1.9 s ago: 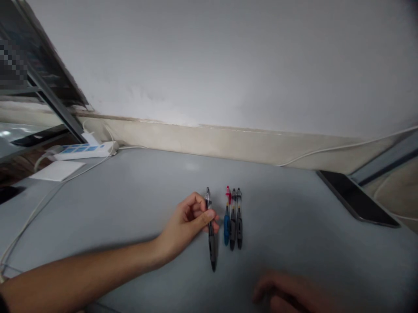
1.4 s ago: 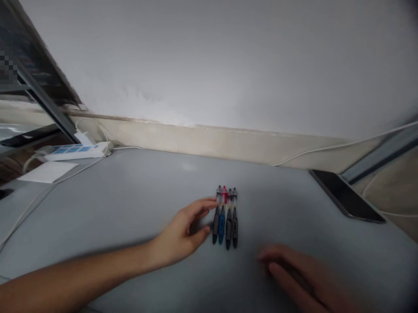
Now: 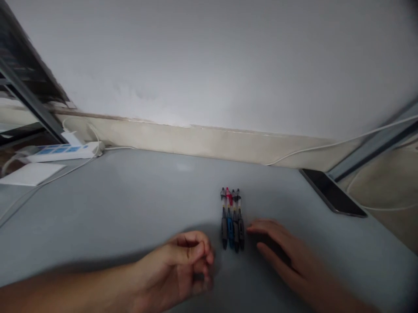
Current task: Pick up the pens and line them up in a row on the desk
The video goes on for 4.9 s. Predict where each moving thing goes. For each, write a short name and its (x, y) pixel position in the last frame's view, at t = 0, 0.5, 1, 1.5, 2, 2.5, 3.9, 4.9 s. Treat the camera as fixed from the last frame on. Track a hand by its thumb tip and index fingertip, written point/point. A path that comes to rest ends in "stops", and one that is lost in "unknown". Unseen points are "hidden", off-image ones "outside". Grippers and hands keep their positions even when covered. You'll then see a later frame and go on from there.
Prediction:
left hand: (206, 249)/(201, 253) (207, 243)/(202, 248) (209, 246)/(202, 251) outside/(254, 289) (219, 289)/(265, 312) (221, 292)/(265, 311) (226, 307)/outside (203, 235)/(228, 225)
right hand: (257, 241)/(246, 235) (247, 235)/(239, 225) (257, 242)/(245, 235) (258, 257)/(250, 256) (262, 306)/outside (261, 306)/outside (243, 296)/(248, 299) (254, 262)/(253, 267)

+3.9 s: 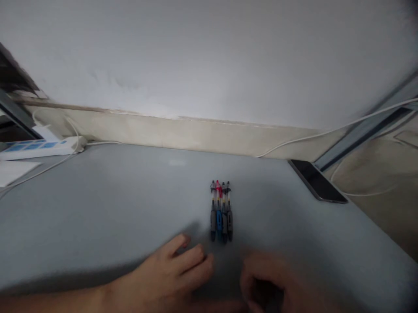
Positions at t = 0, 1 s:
left hand: (213, 296)/(247, 304) (192, 229)/(217, 217)
right hand: (230, 284)/(234, 286) (242, 252)/(241, 256)

